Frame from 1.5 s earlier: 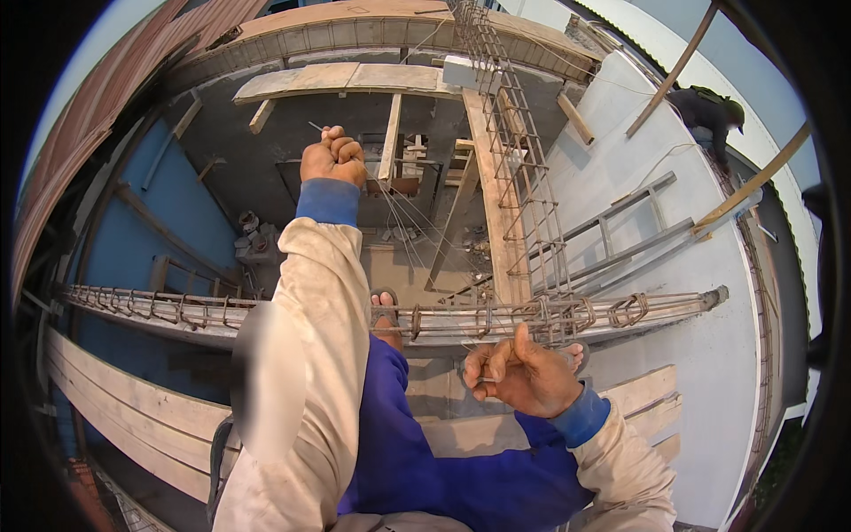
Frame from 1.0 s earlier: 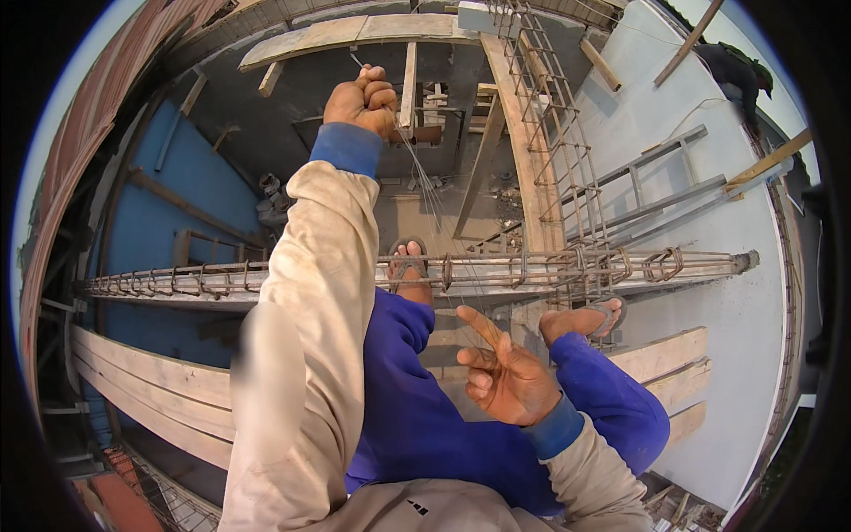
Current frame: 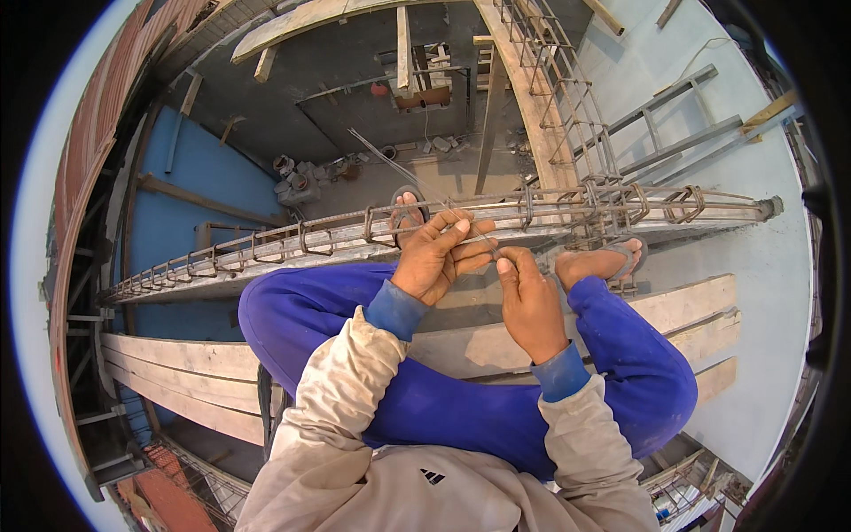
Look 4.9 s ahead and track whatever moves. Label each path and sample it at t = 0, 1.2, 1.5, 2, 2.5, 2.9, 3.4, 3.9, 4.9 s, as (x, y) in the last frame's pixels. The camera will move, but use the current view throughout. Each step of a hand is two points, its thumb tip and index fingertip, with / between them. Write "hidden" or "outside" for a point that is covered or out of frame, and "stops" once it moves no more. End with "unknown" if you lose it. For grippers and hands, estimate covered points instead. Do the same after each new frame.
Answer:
thin steel tie wire strands: (445, 213) (384, 223) (375, 200) (403, 207) (488, 273) (450, 276) (407, 249) (422, 245) (465, 233)
left hand: (463, 220)/(467, 216) (283, 192)/(274, 190) (264, 186)/(263, 192) (377, 167)/(376, 185) (375, 205)/(372, 210) (372, 205)/(371, 211) (368, 207)/(366, 219) (395, 273)/(373, 243) (393, 249)/(371, 215)
right hand: (505, 263)/(506, 263) (514, 288)/(512, 313) (555, 226)/(538, 257) (406, 207)/(405, 206) (496, 280)/(491, 287) (455, 281)/(453, 285) (407, 256)/(411, 245) (422, 257)/(424, 259) (469, 246)/(466, 244)

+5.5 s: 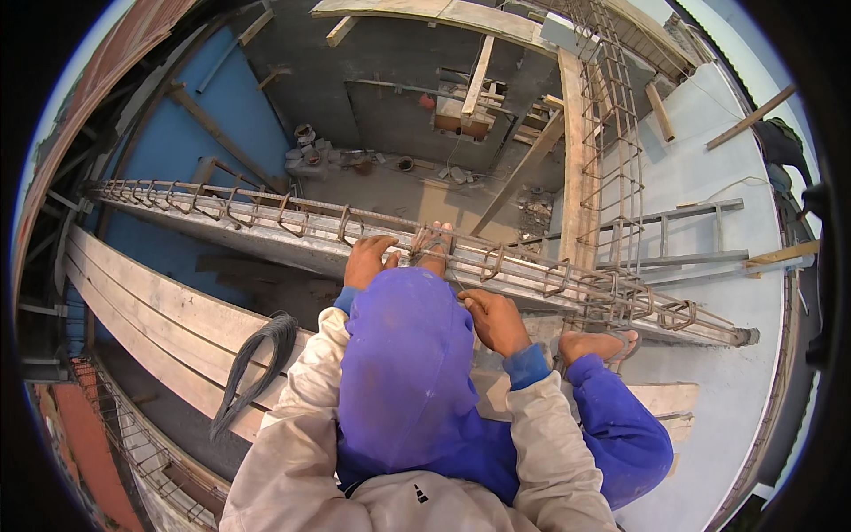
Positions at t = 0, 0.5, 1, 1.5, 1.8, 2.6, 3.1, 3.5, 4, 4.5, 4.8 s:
thin steel tie wire strands: (459, 293) (448, 282) (423, 270) (383, 283) (395, 273) (422, 239) (427, 234) (430, 224) (429, 227) stops
left hand: (396, 254)/(393, 238) (423, 229)/(412, 235) (408, 213)/(401, 220) (428, 218)/(425, 219) (417, 231)/(410, 234) (423, 221)/(421, 217) (415, 238)/(420, 223) stops
right hand: (470, 301)/(463, 296) (457, 290)/(452, 290) (428, 275)/(423, 284) (388, 259)/(382, 255) (400, 250)/(396, 246) (419, 243)/(420, 252) (429, 237)/(431, 243) (438, 217)/(446, 222) (441, 229)/(441, 228) (440, 235)/(432, 226) (425, 254)/(431, 230)

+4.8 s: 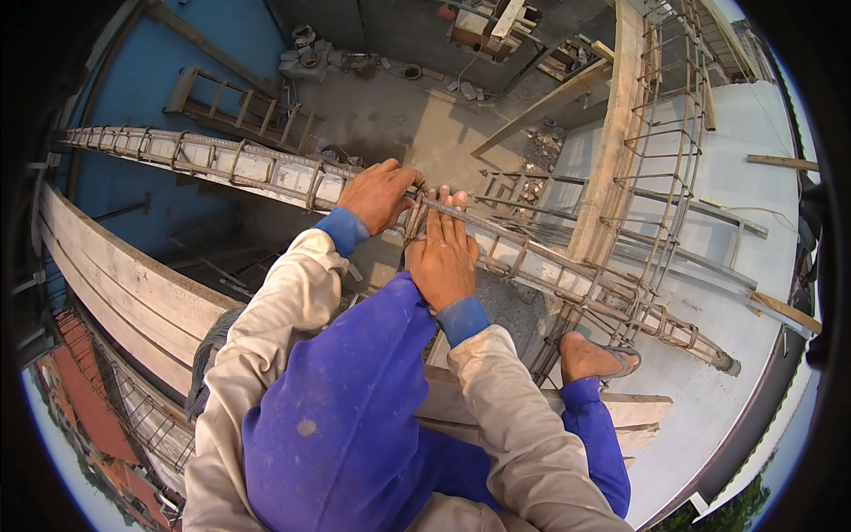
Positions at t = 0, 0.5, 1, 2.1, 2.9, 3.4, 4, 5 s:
thin steel tie wire strands: (425, 197) (429, 190) (425, 181) (503, 227) (456, 199) (428, 184) (436, 180) (437, 188)
metal pincer pliers: hidden hidden hidden hidden (537, 438) (661, 292) (477, 178) (471, 166)
left hand: (410, 205)/(417, 183) (410, 204)/(416, 182) (412, 204)/(416, 182) (402, 193)/(410, 176) (379, 169)/(396, 157) (417, 201)/(420, 180) (420, 204)/(425, 188) (422, 203)/(426, 187)
right hand: (423, 235)/(436, 201) (444, 193)/(453, 191) (430, 167)/(436, 160) (596, 233)/(589, 236) (521, 448)/(532, 451) (654, 331)/(653, 316) (533, 163)/(482, 157) (500, 156)/(508, 126)

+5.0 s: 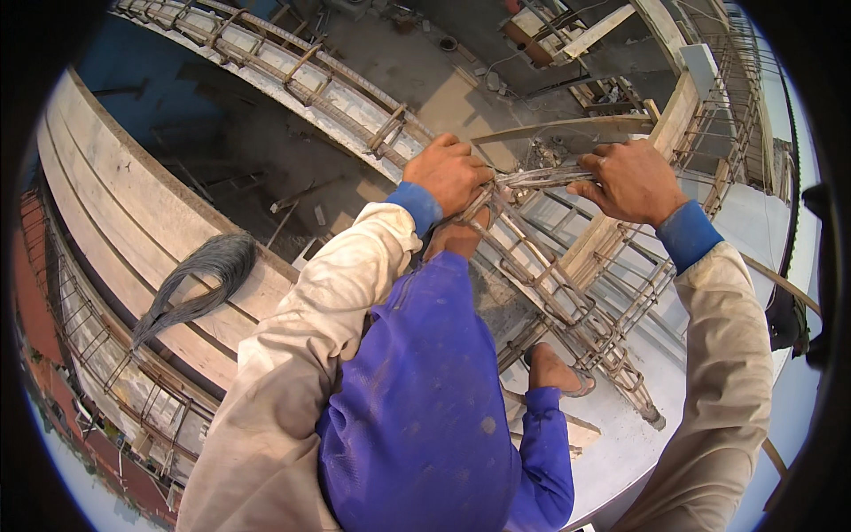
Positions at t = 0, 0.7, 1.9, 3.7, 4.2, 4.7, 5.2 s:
thin steel tie wire strands: (496, 180) (494, 176) (499, 179) (492, 174) (559, 161) (512, 105) (503, 179)
metal pincer pliers: (545, 178) (528, 227) (549, 215) (532, 240) (529, 227) (516, 239) (572, 367)
left hand: (476, 188)/(485, 175) (479, 187)/(488, 174) (480, 184)/(490, 174) (473, 185)/(487, 170) (542, 189)/(526, 182) (516, 129)/(511, 133) (474, 174)/(485, 164)
right hand: (578, 183)/(592, 160) (535, 253)/(556, 263) (574, 216)/(588, 240) (550, 238)/(543, 276) (537, 256)/(563, 230) (518, 263)/(538, 269) (572, 408)/(563, 424)

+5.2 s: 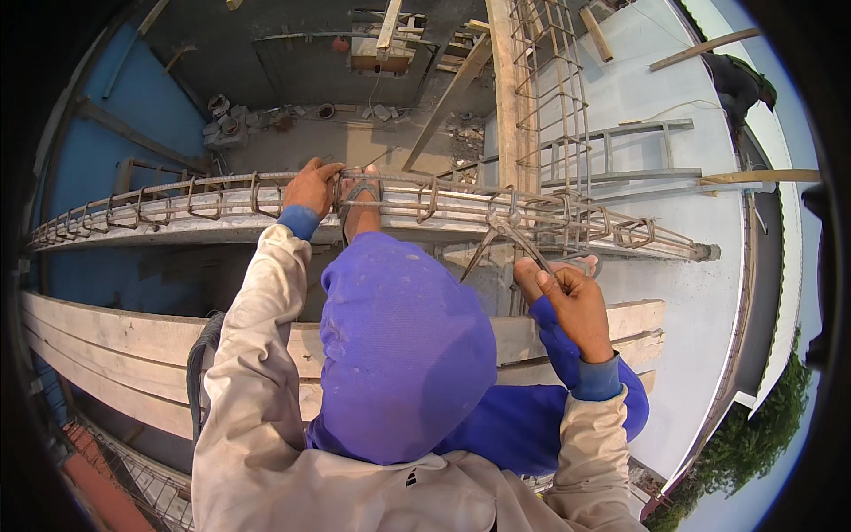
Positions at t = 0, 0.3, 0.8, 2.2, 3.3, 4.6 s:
thin steel tie wire strands: (356, 165) hidden hidden (482, 257) (507, 198) (495, 196)
metal pincer pliers: (508, 241) (736, 356) (654, 433) hidden hidden hidden
left hand: (333, 178)/(339, 166) (332, 177)/(333, 172) (358, 143)/(354, 142) (479, 228)/(471, 225) (502, 186)/(496, 185) (494, 200)/(493, 189)
right hand: (540, 273)/(556, 297) (710, 388)/(692, 398) (642, 429)/(640, 420) (502, 293)/(497, 290) (515, 209)/(513, 212) (485, 223)/(507, 200)

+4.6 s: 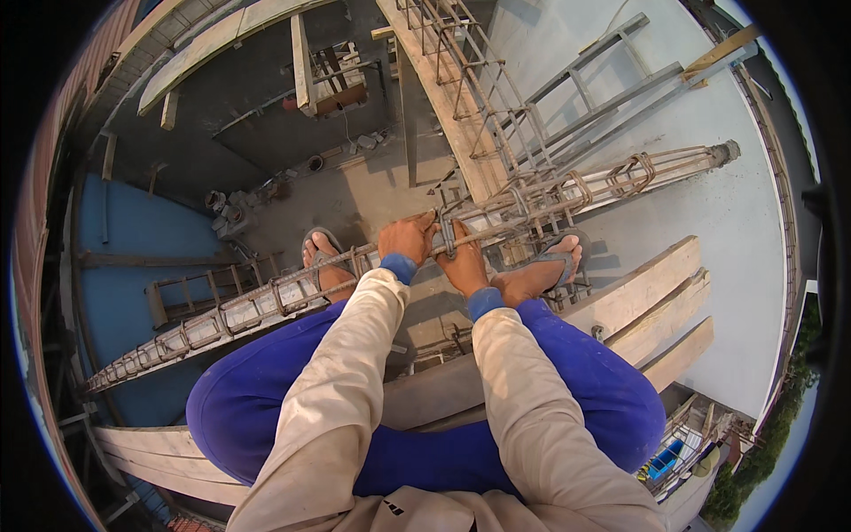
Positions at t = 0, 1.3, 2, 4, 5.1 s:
metal pincer pliers: hidden hidden hidden (460, 251) (479, 252)
right hand: (445, 250)/(457, 215) (584, 310)/(588, 282) (541, 316)/(540, 313) (462, 266)/(466, 254) (471, 263)/(467, 269)

